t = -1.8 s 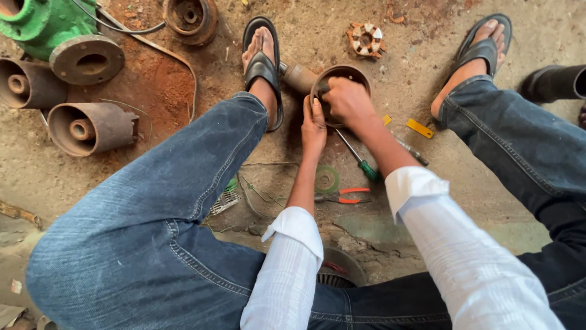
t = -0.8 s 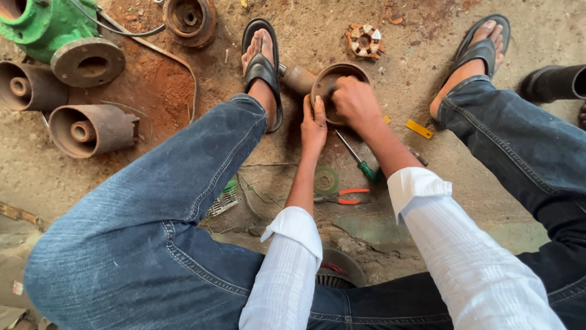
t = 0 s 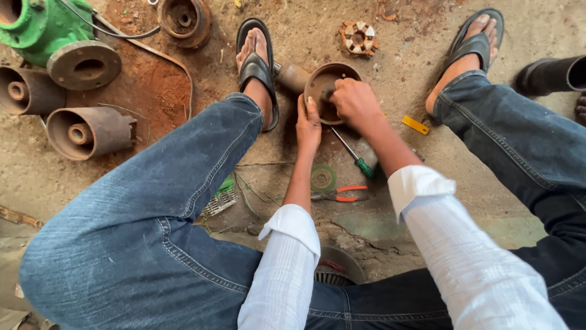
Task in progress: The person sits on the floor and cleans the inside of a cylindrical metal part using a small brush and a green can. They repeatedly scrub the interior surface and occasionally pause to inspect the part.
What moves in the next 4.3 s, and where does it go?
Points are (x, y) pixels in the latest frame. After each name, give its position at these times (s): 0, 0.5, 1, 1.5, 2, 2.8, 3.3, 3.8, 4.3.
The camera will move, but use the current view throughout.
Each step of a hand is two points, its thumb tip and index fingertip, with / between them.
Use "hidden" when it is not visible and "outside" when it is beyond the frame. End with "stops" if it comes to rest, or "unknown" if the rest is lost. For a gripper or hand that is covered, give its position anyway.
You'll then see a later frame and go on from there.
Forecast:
rusty cylindrical metal housing: (332, 93) (332, 92) (335, 91) (334, 85) (339, 88) (321, 99) (317, 97) stops
small piece of brown sandpaper: (329, 93) (340, 74) (341, 74) (382, 73) (378, 81) (363, 96) (334, 105) (331, 102) (330, 112)
left hand: (311, 99)/(305, 92) (311, 98)/(304, 91) (315, 97)/(309, 91) (319, 96)/(298, 94) (324, 96)/(304, 83) (322, 92)/(298, 76) (326, 85)/(301, 78) stops
right hand: (336, 102)/(339, 105) (343, 85)/(342, 79) (348, 71)/(343, 71) (387, 72)/(384, 70) (384, 81)/(377, 81) (364, 96)/(365, 91) (341, 106)/(338, 104) (337, 104)/(334, 98) (337, 121)/(326, 108)

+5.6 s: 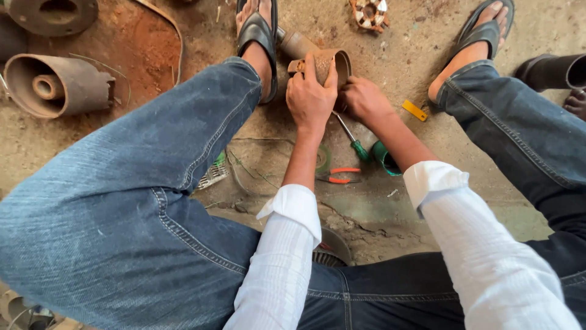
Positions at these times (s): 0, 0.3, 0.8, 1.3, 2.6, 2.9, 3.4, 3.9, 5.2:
left hand: (331, 66)/(306, 55) (334, 65)/(308, 57) (332, 62)/(307, 55) (333, 62)/(311, 61) (333, 65)/(303, 53) (332, 65)/(303, 49) (332, 66)/(307, 54) (337, 67)/(312, 66) (337, 66)/(310, 62)
right hand: (341, 104)/(339, 99) (346, 110)/(342, 106) (343, 103)/(338, 98) (345, 106)/(338, 103) (342, 111)/(341, 109) (345, 105)/(341, 104) (345, 104)/(344, 104) (350, 112)/(338, 106) (344, 105)/(346, 108)

